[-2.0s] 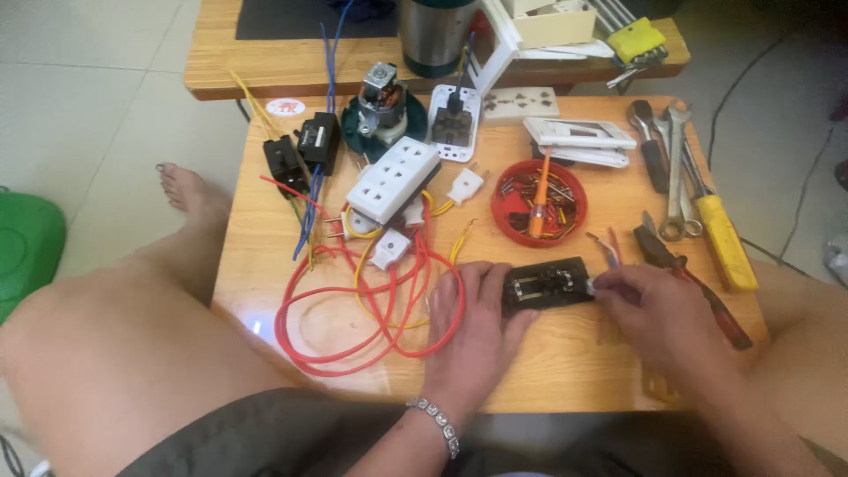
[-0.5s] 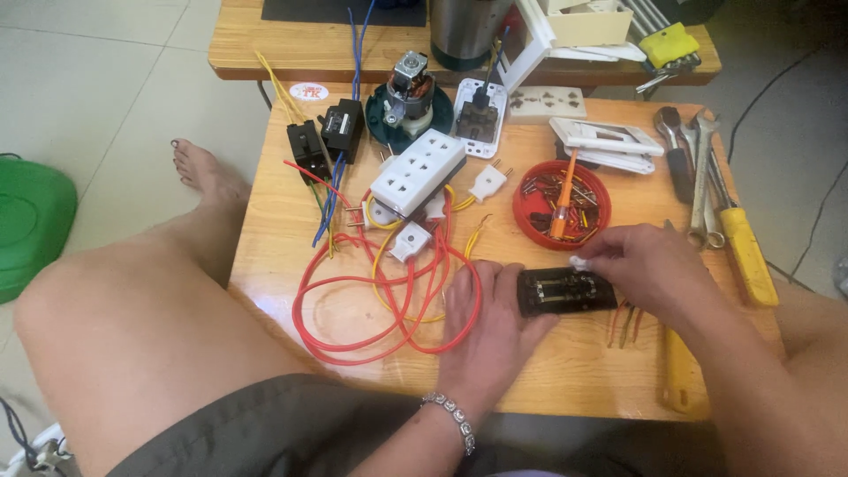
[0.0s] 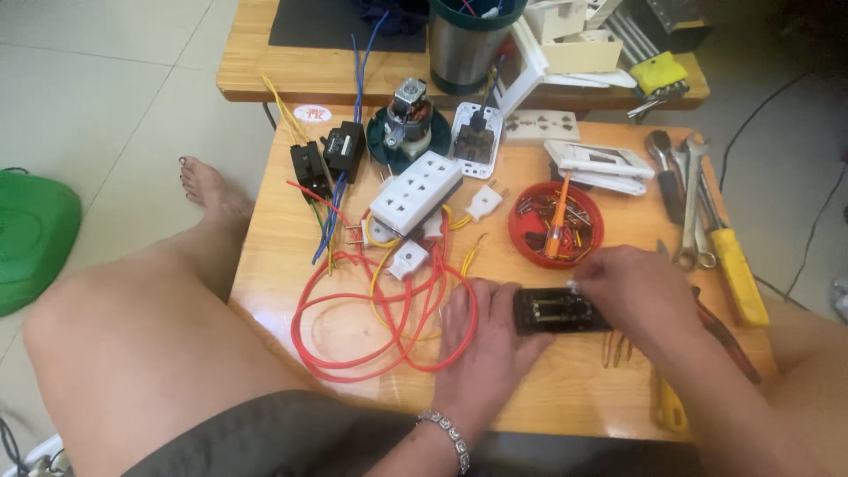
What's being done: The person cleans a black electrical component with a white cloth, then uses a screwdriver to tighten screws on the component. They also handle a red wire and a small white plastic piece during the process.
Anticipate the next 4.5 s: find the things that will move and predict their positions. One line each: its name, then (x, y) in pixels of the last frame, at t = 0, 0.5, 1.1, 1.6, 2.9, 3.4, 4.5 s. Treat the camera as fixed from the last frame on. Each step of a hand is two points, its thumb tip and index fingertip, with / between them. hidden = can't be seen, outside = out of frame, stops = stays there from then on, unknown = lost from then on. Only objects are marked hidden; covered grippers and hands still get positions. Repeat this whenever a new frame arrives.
black electrical component: (562, 310) (560, 313) (560, 313) (562, 312) (560, 313) (561, 313) (555, 326)
small white cloth: (574, 285) (527, 288) (550, 289) (555, 287) (587, 290) (581, 287) (547, 269)
left hand: (545, 337)/(515, 291) (547, 338)/(519, 301) (548, 337)/(518, 300) (548, 338)/(520, 299) (529, 334)/(527, 292) (528, 336)/(525, 294) (548, 307)/(547, 282)
right hand: (581, 287)/(587, 286) (538, 293)/(538, 290) (555, 289)/(557, 288) (565, 289)/(564, 287) (595, 296)/(595, 289) (589, 295)/(588, 289) (558, 276)/(554, 266)

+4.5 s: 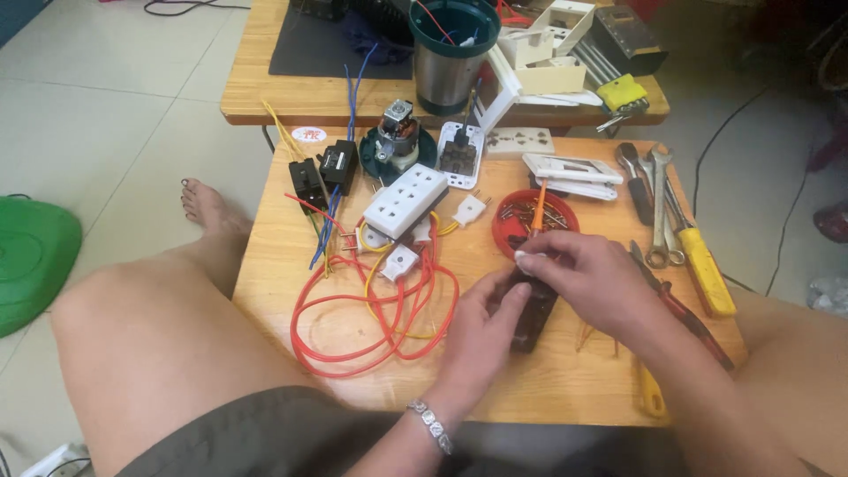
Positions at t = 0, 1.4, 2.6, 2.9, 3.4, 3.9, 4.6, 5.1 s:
black electrical component: (530, 310) (549, 306) (542, 294) (529, 295) (524, 298) (528, 298) stops
small white cloth: (522, 260) (558, 249) (582, 272) (577, 271) (560, 276) (558, 274) (563, 281) (576, 281)
left hand: (523, 292)/(523, 273) (521, 289)/(519, 260) (512, 295)/(513, 280) (501, 302)/(504, 277) (515, 329)/(488, 271) (517, 330)/(502, 280) (519, 333)/(509, 282) (521, 332)/(509, 282)
right hand: (531, 265)/(529, 258) (559, 245)/(559, 236) (584, 276)/(581, 274) (590, 274)/(584, 262) (571, 282)/(566, 272) (564, 269)/(564, 262) (561, 278)/(568, 273) (578, 283)/(580, 267)

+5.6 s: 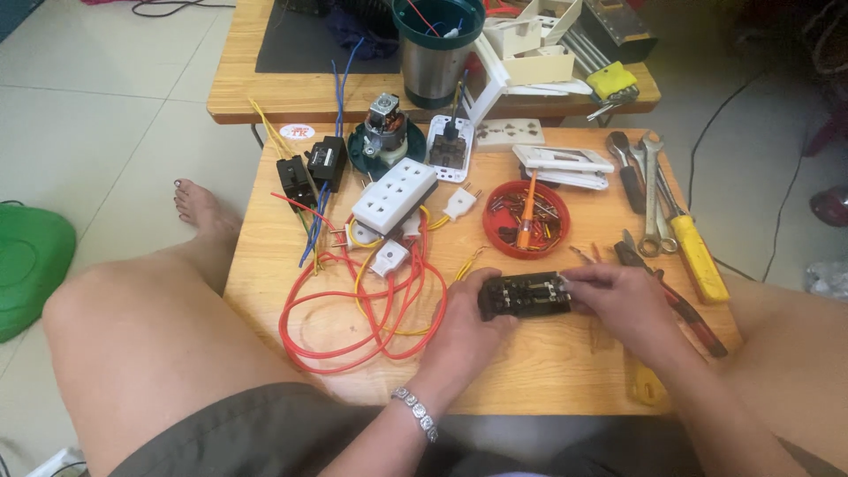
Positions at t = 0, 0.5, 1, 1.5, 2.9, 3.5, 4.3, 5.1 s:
black electrical component: (526, 295) (521, 288) (516, 282) (515, 282) (518, 283) (519, 281) (521, 281) (529, 285)
small white cloth: (563, 280) (566, 299) (545, 290) (542, 287) (532, 293) (574, 285) (564, 273) (538, 249)
right hand: (560, 294)/(560, 279) (572, 309)/(575, 295) (554, 302)/(556, 290) (548, 297)/(547, 287) (532, 310)/(537, 296) (576, 299)/(583, 283) (567, 286)/(566, 274) (545, 256)/(541, 241)

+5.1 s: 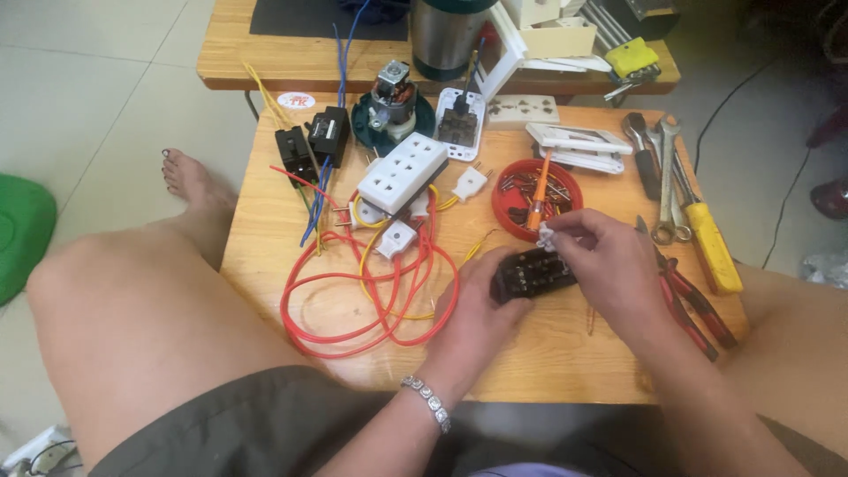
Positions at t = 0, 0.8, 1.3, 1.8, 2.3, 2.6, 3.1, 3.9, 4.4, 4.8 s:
black electrical component: (537, 274) (528, 276) (519, 276) (522, 276) (523, 273) (523, 272) (527, 269) (527, 271) (537, 272) (538, 272)
small white cloth: (546, 237) (512, 246) (490, 266) (488, 270) (497, 278) (493, 274) (493, 277) (497, 287) (512, 301) (563, 285)
left hand: (528, 309)/(514, 251) (521, 314)/(505, 253) (520, 306)/(507, 270) (510, 299)/(504, 266) (499, 299)/(502, 262) (508, 296)/(501, 262) (509, 295)/(500, 259) (511, 296)/(508, 260) (511, 316)/(505, 247) (512, 313)/(509, 257)
right hand: (554, 244)/(549, 229) (527, 250)/(521, 231) (499, 279)/(497, 268) (494, 285)/(496, 280) (490, 295)/(496, 276) (501, 290)/(500, 279) (502, 288)/(500, 282) (503, 293)/(507, 292) (522, 315)/(519, 297) (567, 297)/(573, 292)

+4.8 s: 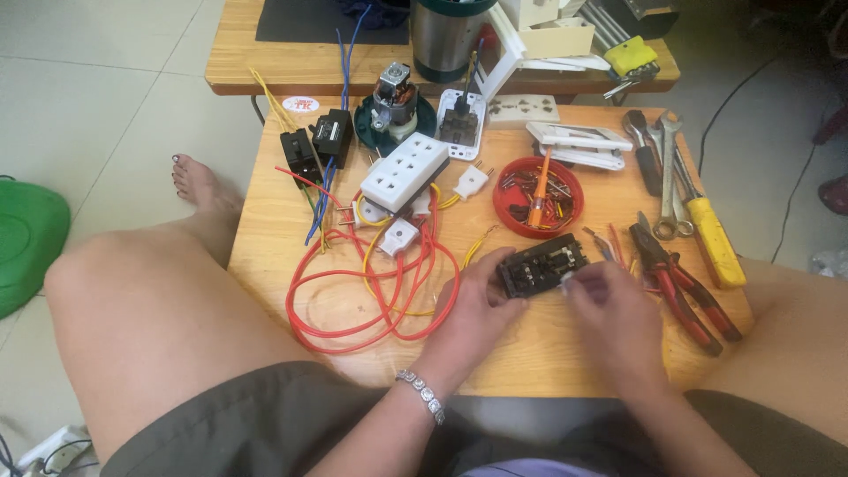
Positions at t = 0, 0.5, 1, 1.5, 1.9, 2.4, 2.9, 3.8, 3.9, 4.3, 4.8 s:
small white cloth: (567, 280) (537, 300) (611, 269) (599, 263) (578, 267) (545, 263) (512, 267) (577, 256) (571, 267) (595, 264) (585, 261)
left hand: (516, 307)/(513, 252) (519, 307)/(514, 253) (515, 302)/(511, 233) (528, 303)/(520, 256) (533, 318)/(513, 246) (533, 316)/(510, 257) (531, 312)/(511, 263) (533, 319)/(511, 265) (531, 316)/(510, 261) (527, 311)/(506, 253) (527, 307)/(508, 252)
right hand: (570, 291)/(577, 287) (542, 304)/(546, 296) (618, 271)/(620, 262) (605, 277)/(607, 258) (588, 277)/(588, 269) (545, 278)/(546, 269) (519, 278)/(516, 269) (580, 264)/(578, 252) (579, 266)/(567, 257) (616, 259)/(612, 257) (586, 273)/(583, 251)

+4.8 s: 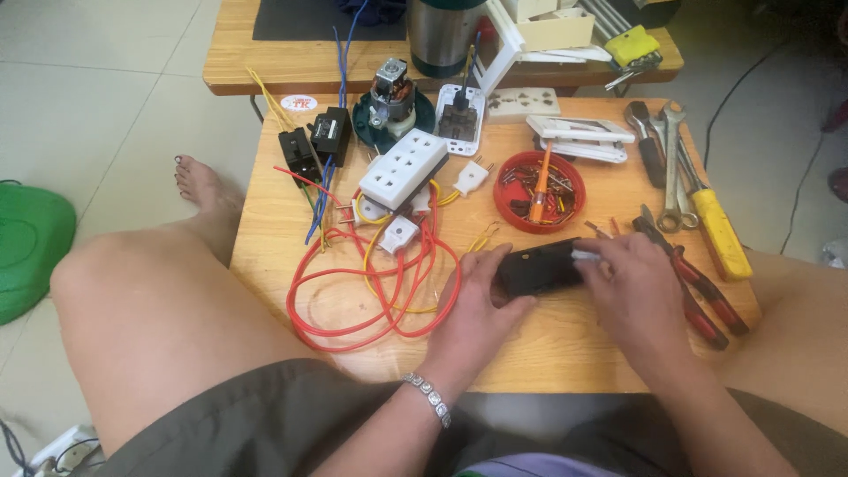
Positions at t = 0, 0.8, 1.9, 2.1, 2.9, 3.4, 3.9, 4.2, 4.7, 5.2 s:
small white cloth: (584, 256) (543, 270) (522, 276) (519, 275) (574, 257) (564, 263) (590, 269) (585, 268) (575, 274) (552, 280)
right hand: (585, 268)/(582, 247) (550, 272)/(546, 258) (528, 278)/(520, 266) (522, 288)/(516, 269) (573, 261)/(576, 246) (568, 280)/(565, 264) (602, 272)/(605, 275) (595, 275)/(598, 275) (586, 285)/(586, 276) (561, 286)/(561, 282)

